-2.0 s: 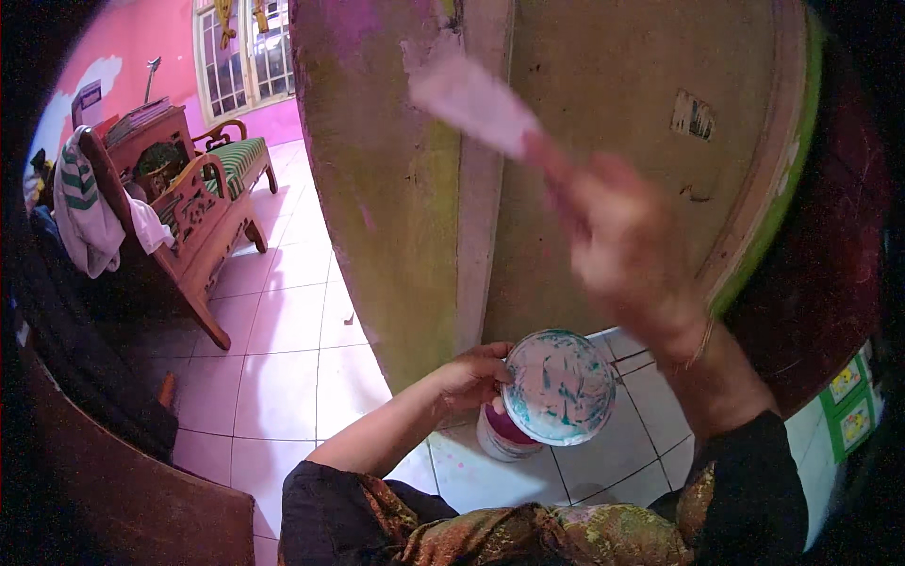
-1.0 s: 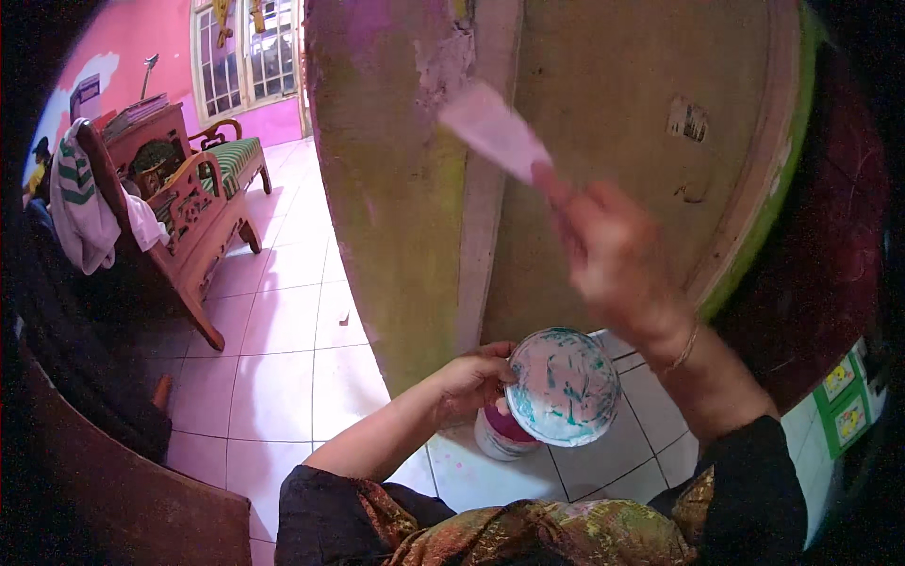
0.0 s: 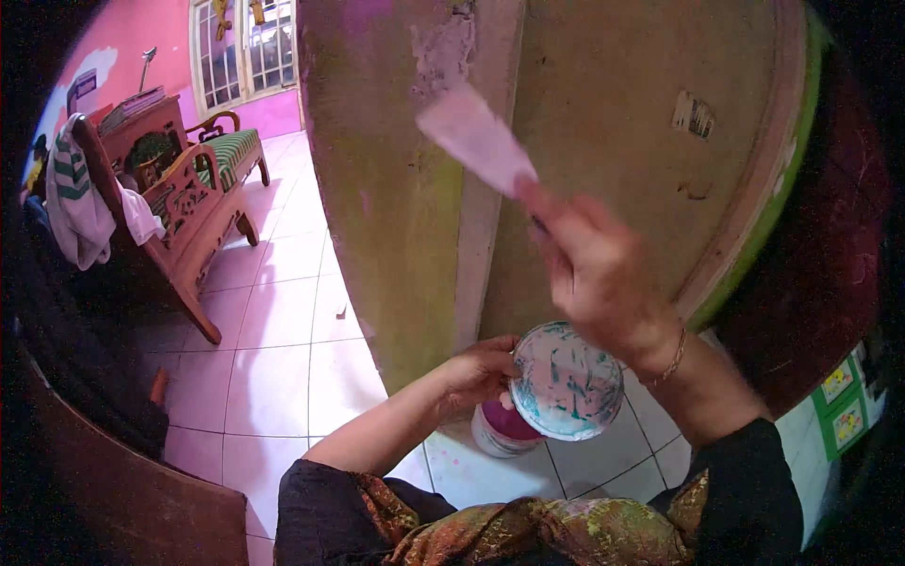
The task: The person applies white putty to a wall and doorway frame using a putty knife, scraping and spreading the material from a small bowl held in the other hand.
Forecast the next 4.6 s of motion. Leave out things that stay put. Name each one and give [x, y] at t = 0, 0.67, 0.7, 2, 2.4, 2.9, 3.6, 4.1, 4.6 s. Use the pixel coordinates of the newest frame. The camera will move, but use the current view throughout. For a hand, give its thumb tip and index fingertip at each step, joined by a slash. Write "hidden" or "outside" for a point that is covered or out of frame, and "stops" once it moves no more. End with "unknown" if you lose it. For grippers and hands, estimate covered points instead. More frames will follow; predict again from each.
putty knife with dark handle: [508, 168] [494, 101] [493, 123] [539, 86] [537, 145] [641, 310] [611, 327] [630, 307] [483, 80]
round teal lid smeared with putty: [566, 381] [578, 380] [577, 377] [583, 391] [578, 367] [578, 330] [588, 320] [559, 327] [568, 365]
left hand: [519, 366]/[535, 347] [530, 366]/[549, 346] [529, 365]/[548, 345] [534, 375]/[547, 364] [531, 361]/[548, 340] [542, 333]/[549, 312] [548, 325]/[556, 304] [520, 329]/[532, 307] [520, 355]/[536, 338]
right hand: [548, 233]/[526, 179] [548, 163]/[522, 117] [547, 190]/[523, 146] [561, 169]/[543, 124] [571, 209]/[553, 171] [666, 334]/[655, 314] [643, 353]/[631, 333] [655, 341]/[647, 316] [537, 134]/[515, 94]

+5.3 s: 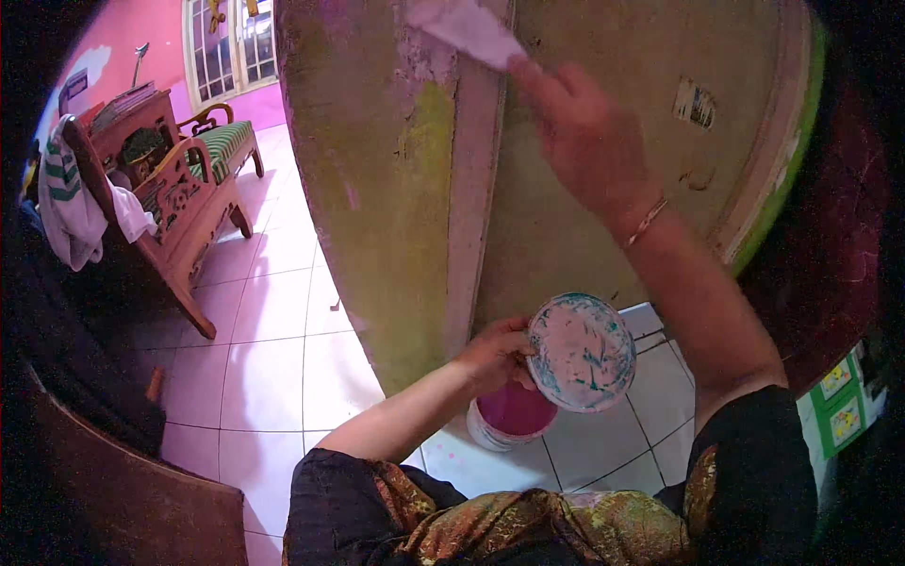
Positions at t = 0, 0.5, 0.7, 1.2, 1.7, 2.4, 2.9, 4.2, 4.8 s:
putty knife with dark handle: [503, 52] [512, 15] [523, 138] [550, 80] [591, 5] outside [662, 297] [677, 199] outside
round teal lid smeared with putty: [581, 352] [580, 357] [572, 360] [585, 366] [604, 374] [602, 377] [557, 319] [539, 331] [566, 373]
left hand: [530, 347]/[547, 328] [521, 353]/[538, 332] [520, 360]/[539, 333] [531, 364]/[550, 337] [549, 372]/[561, 342] [549, 370]/[562, 350] [500, 314]/[516, 295] [462, 339]/[492, 304] [485, 366]/[517, 338]
right hand: [546, 111]/[522, 80] [548, 79]/[529, 49] [566, 174]/[548, 146] [598, 123]/[575, 91] [617, 8]/[613, 42] [625, 18]/[634, 57] [701, 295]/[690, 276] [721, 205]/[698, 195] outside

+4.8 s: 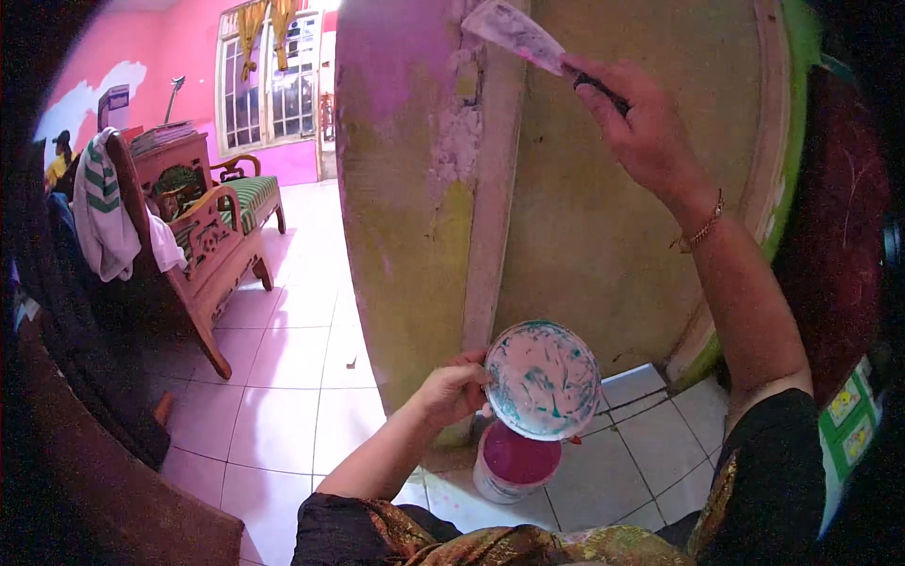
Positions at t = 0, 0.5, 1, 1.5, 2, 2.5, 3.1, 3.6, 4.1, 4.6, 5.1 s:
putty knife with dark handle: [552, 57] [527, 25] outside [510, 13] [506, 2] [497, 12] [519, 34] [497, 47] [512, 24] outside [511, 20]
round teal lid smeared with putty: [542, 381] [531, 387] [551, 398] [543, 395] [530, 392] [542, 388] [547, 387] [551, 389] [541, 387] [547, 398] [528, 392]
left hand: [486, 373]/[508, 358] [473, 377]/[495, 361] [491, 388]/[516, 373] [481, 385]/[506, 371] [466, 383]/[492, 367] [481, 380]/[506, 364] [495, 381]/[516, 367] [498, 381]/[519, 366] [490, 378]/[509, 364] [495, 388]/[517, 373] [483, 380]/[501, 370]
right hand: [587, 91]/[575, 59] [558, 51]/[541, 27] [577, 31]/[565, 12] [544, 48]/[534, 35] [528, 49]/[518, 39] [521, 49]/[521, 45] [535, 73]/[537, 76] [517, 94]/[509, 81] [530, 78]/[521, 64] [564, 60]/[555, 25] [557, 61]/[533, 46]

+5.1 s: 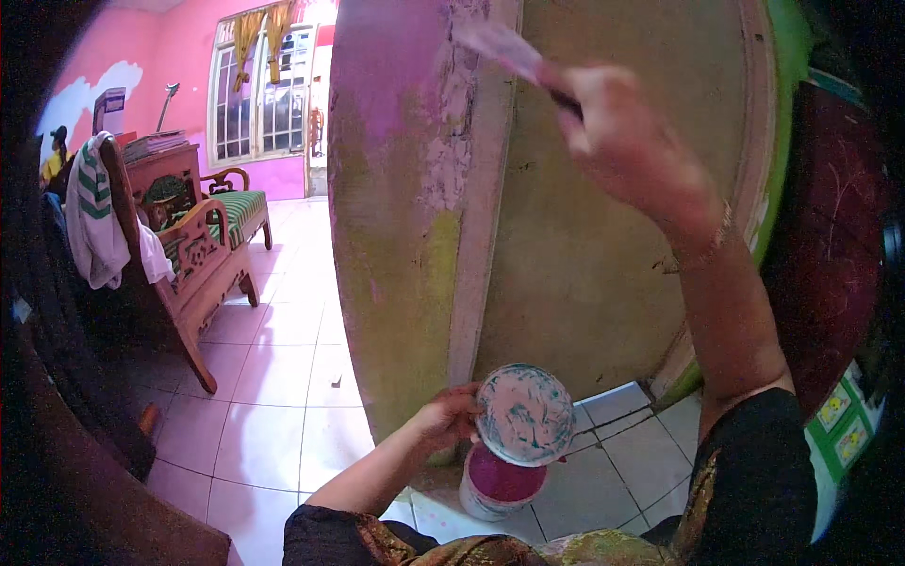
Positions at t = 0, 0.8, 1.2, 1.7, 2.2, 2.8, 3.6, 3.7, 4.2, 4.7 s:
putty knife with dark handle: [527, 62] [513, 97] [517, 49] [585, 317] [558, 354] [612, 203] [558, 83] [555, 42] [563, 52] [551, 58]
round teal lid smeared with putty: [525, 415] [536, 417] [545, 417] [507, 364] [524, 362] [551, 407] [536, 429] [545, 431] stops
left hand: [482, 403]/[498, 394] [493, 405]/[508, 395] [495, 408]/[513, 396] [468, 370]/[479, 353] [493, 363]/[501, 351] [508, 398]/[520, 390] [492, 417]/[510, 408] [499, 411]/[515, 402] [507, 414]/[524, 405] [498, 414]/[516, 407]
right hand: [569, 107]/[546, 88] [545, 131]/[536, 113] [534, 89]/[522, 76] [621, 324]/[603, 309] [592, 369]/[571, 353] [634, 239]/[617, 227] [596, 129]/[565, 92] [591, 82]/[566, 55] [607, 85]/[579, 60] [587, 79]/[566, 70]

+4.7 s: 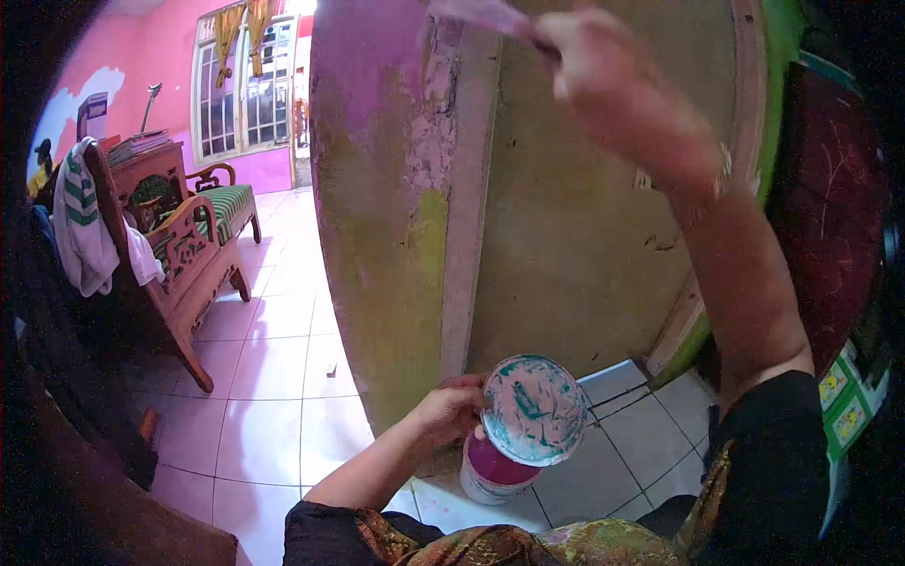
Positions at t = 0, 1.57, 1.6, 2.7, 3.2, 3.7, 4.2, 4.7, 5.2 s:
putty knife with dark handle: [511, 21] outside [447, 16] [498, 29] [484, 207] [503, 254] [453, 232] [477, 175] [564, 332]
round teal lid smeared with putty: [534, 410] [523, 421] [521, 418] [530, 415] [529, 418] [530, 416] [526, 416] [528, 420] [516, 390]
left hand: [483, 400]/[501, 391] [470, 408]/[494, 396] [469, 408]/[492, 396] [481, 401]/[500, 389] [481, 405]/[500, 392] [487, 403]/[505, 388] [481, 407]/[500, 394] [484, 411]/[503, 403] [477, 386]/[493, 373]
right hand: [550, 39]/[528, 33] [490, 2]/[501, 20] [490, 25]/[500, 38] [506, 80]/[491, 57] [518, 245]/[483, 199] [531, 292]/[511, 254] [495, 268]/[474, 240] [498, 229]/[479, 195] [592, 360]/[578, 330]

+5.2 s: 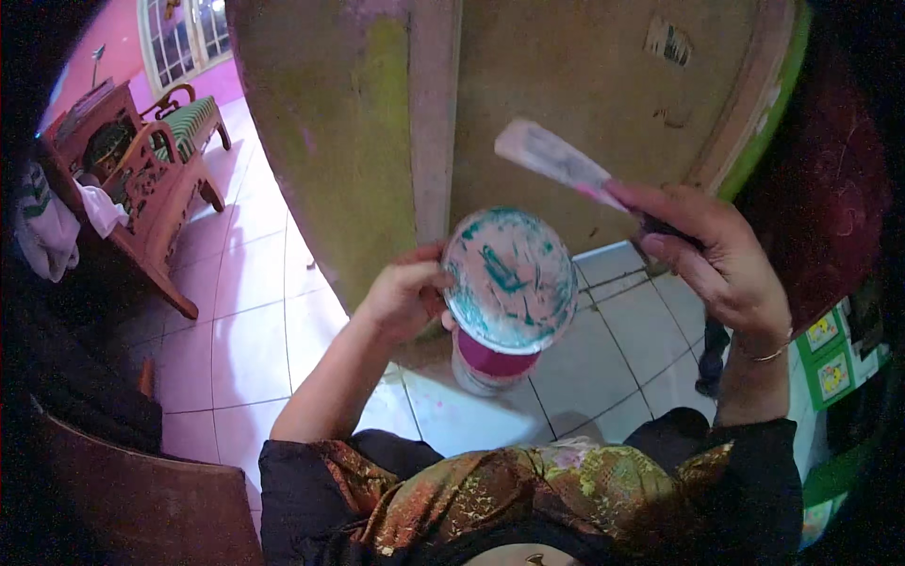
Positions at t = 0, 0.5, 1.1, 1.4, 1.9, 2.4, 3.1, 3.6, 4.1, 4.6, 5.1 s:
putty knife with dark handle: [595, 183] [567, 237] [568, 193] [456, 7] [407, 74] [356, 93] [366, 54] [307, 41] outside outside outside
round teal lid smeared with putty: [509, 280] [519, 276] [511, 306] [513, 322] [496, 314] [500, 316] [508, 337] [499, 343] [504, 351] [520, 367] [503, 367]
left hand: [448, 274]/[473, 253] [462, 273]/[488, 246] [444, 287]/[468, 270] [450, 304]/[479, 285] [437, 300]/[464, 281] [444, 297]/[470, 284] [446, 314]/[476, 300] [435, 323]/[466, 307] [436, 333]/[470, 313] [452, 349]/[485, 327] [436, 348]/[466, 324]
right hand: [645, 239]/[622, 181] [614, 271]/[584, 244] [614, 256]/[585, 214] [521, 82]/[480, 20] [494, 106]/[423, 70] [438, 128]/[389, 87] [444, 123]/[409, 59] [372, 99]/[352, 52] [452, 23]/outside outside outside

